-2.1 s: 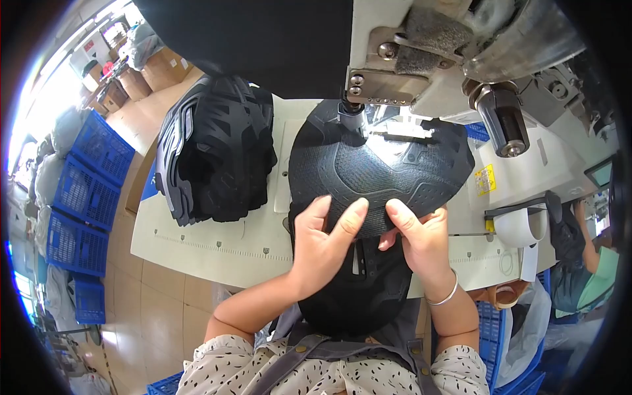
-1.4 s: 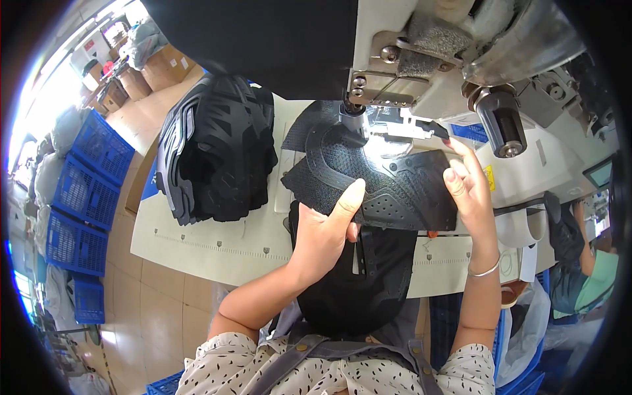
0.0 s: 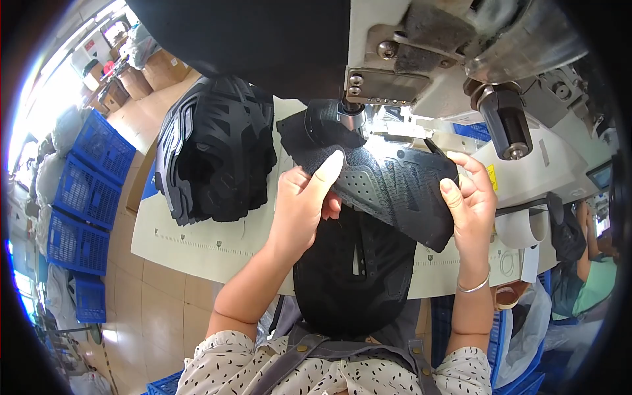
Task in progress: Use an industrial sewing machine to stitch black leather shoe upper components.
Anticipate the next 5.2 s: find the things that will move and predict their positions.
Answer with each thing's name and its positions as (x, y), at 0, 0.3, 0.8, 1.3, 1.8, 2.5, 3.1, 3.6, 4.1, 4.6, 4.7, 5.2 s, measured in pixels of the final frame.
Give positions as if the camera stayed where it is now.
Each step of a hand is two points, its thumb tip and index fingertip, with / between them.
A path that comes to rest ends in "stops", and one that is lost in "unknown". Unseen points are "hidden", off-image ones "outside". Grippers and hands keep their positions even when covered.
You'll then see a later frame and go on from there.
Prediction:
black leather shoe upper: (370, 176) (374, 180) (364, 195) (364, 195) (363, 158) (255, 130) (209, 139) (216, 146) stops
black leather shoe upper: (354, 265) (354, 265) (354, 265) (354, 265) (354, 265) (354, 265) (354, 265) (354, 265) (355, 260) (346, 250) (354, 234) (377, 212)
left hand: (335, 160)/(337, 187) (371, 206)/(372, 220) (350, 219)/(361, 221) (315, 217)/(318, 216) (317, 162)/(319, 168) (252, 100)/(256, 109) (163, 157)/(156, 165) (345, 259)/(322, 204) (343, 250)/(312, 202) (334, 236)/(355, 215) (336, 218)/(358, 196) (352, 195)/(368, 175)
right hand: (445, 180)/(450, 155) (434, 204)/(445, 178) (442, 205)/(454, 179) (446, 232)/(447, 208) (452, 181)/(448, 163) (437, 113)/(430, 114) (408, 222)/(417, 204) (415, 215)/(418, 209) (391, 258)/(395, 232) (430, 226)/(418, 203) (433, 215)/(418, 193) (442, 200)/(431, 174)

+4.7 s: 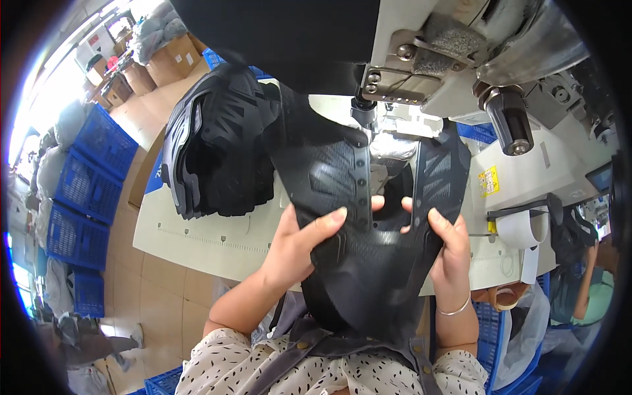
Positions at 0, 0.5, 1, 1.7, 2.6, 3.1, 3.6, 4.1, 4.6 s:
black leather shoe upper: (373, 217) (385, 203) (386, 191) (389, 167) (380, 175) stops
left hand: (345, 212)/(366, 191) (361, 189)/(376, 171) (358, 194)/(362, 213) (347, 129)/(355, 133) (371, 169)/(377, 179) (364, 164)/(367, 176) (364, 154)/(364, 169) (358, 147)/(359, 161) (355, 145)/(359, 155)
right hand: (437, 211)/(422, 190) (446, 197)/(435, 172) (440, 214)/(435, 196) (420, 178)/(413, 169) (376, 249)/(368, 253) (452, 174)/(454, 147) (455, 168)/(456, 146) (451, 174)/(454, 148) (446, 183)/(450, 157)

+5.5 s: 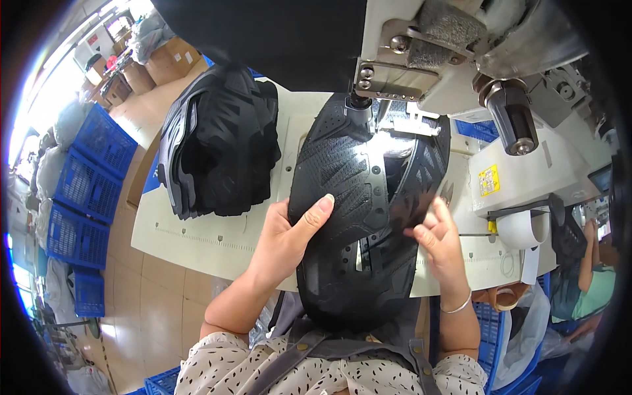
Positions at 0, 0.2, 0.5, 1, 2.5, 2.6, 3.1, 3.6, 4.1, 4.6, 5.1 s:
black leather shoe upper: (367, 183) (372, 190) (377, 169) (375, 135) (223, 140) stops
black leather shoe upper: (355, 281) (355, 281) (355, 281) (355, 281) (359, 247) (370, 244) (370, 213) (381, 199) (386, 193) (387, 180) (389, 169)
left hand: (329, 201)/(341, 203) (328, 189)/(327, 194) (331, 158)/(332, 163) (332, 116)/(330, 126) (317, 238)/(293, 206) (313, 241)/(295, 230) (337, 191)/(360, 177) (349, 181)/(367, 168) (350, 201)/(355, 214) (353, 178)/(359, 187) (341, 128)/(351, 128)
right hand: (419, 223)/(428, 193) (439, 227)/(442, 202) (454, 196)/(451, 178) (454, 159)/(449, 145) (394, 252)/(393, 231) (406, 246)/(399, 234) (444, 189)/(424, 177) (445, 199)/(438, 176) (443, 213)/(440, 192) (442, 188)/(439, 172) (429, 172)/(423, 165)

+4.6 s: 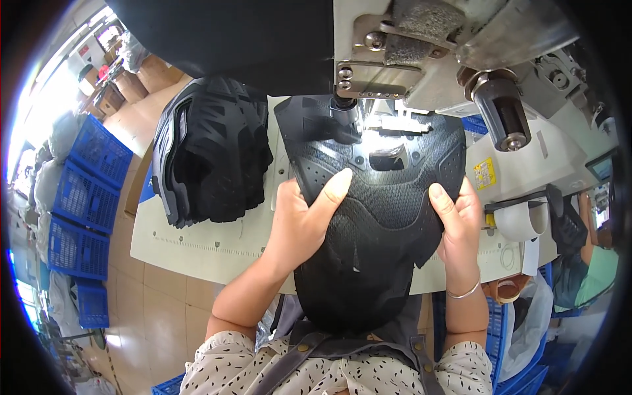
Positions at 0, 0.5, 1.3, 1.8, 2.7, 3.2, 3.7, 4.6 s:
black leather shoe upper: (373, 183) (376, 172) (371, 173) (363, 176) (365, 172) (364, 176) (367, 178) (363, 196)
left hand: (344, 179)/(351, 188) (330, 130)/(340, 129) (358, 188)/(364, 181) (347, 161)/(355, 154) (342, 147)/(344, 155) (331, 151)/(337, 159) (360, 197)/(359, 213) (322, 207)/(329, 204)
right hand: (436, 186)/(432, 169) (422, 169)/(416, 163) (378, 212)/(370, 209) (459, 178)/(463, 155) (448, 165)/(448, 138) (445, 173)/(447, 146) (433, 188)/(443, 162) (412, 236)/(413, 209)

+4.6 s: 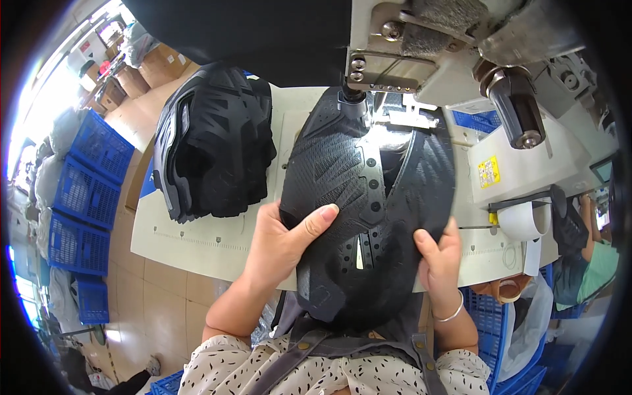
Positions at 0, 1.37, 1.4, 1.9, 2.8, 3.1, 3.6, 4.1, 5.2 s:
black leather shoe upper: (367, 193) (373, 140) (373, 139) (232, 110) (213, 142) stops
black leather shoe upper: (359, 275) (359, 275) (359, 275) (359, 275) (359, 275) (359, 275) (364, 246) (364, 248) (375, 241)
left hand: (327, 203)/(334, 200) (324, 126)/(326, 125) (325, 125)/(327, 125) (223, 84)/(220, 85) (332, 240)/(308, 190) (335, 243)/(311, 188) (334, 240)/(306, 188) (313, 258)/(312, 244) (334, 214)/(358, 202)
right hand: (417, 234)/(418, 207) (453, 166)/(447, 155) (453, 167)/(448, 155) (437, 109)/(430, 103) (412, 207)/(419, 187) (413, 193)/(418, 182) (421, 210)/(423, 193) (411, 228)/(407, 215) (468, 197)/(447, 185)

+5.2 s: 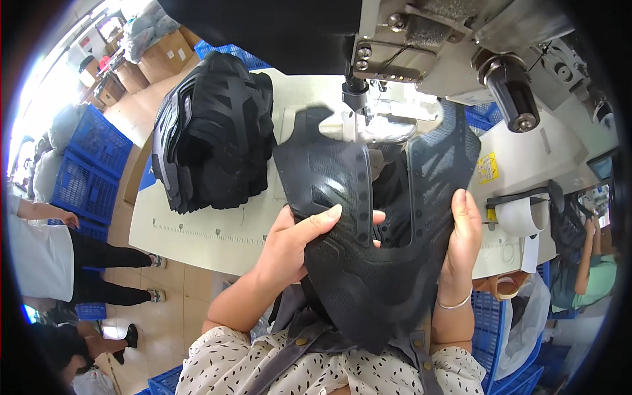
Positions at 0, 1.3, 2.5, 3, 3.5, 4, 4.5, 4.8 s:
black leather shoe upper: (377, 227) (382, 179) (382, 158) (378, 160) (367, 162) (375, 160) stops
left hand: (335, 203)/(359, 193) (346, 176)/(350, 195) (349, 154)/(355, 157) (363, 170)/(371, 170) (353, 149)/(357, 146) (356, 145)/(354, 148) (348, 135)/(349, 141) (340, 125)/(341, 131)
right hand: (466, 190)/(446, 179) (440, 196)/(438, 175) (400, 185)/(391, 196) (370, 212)/(362, 214) (450, 160)/(450, 136) (456, 154)/(456, 127) (452, 160)/(455, 130) (451, 164)/(454, 137)

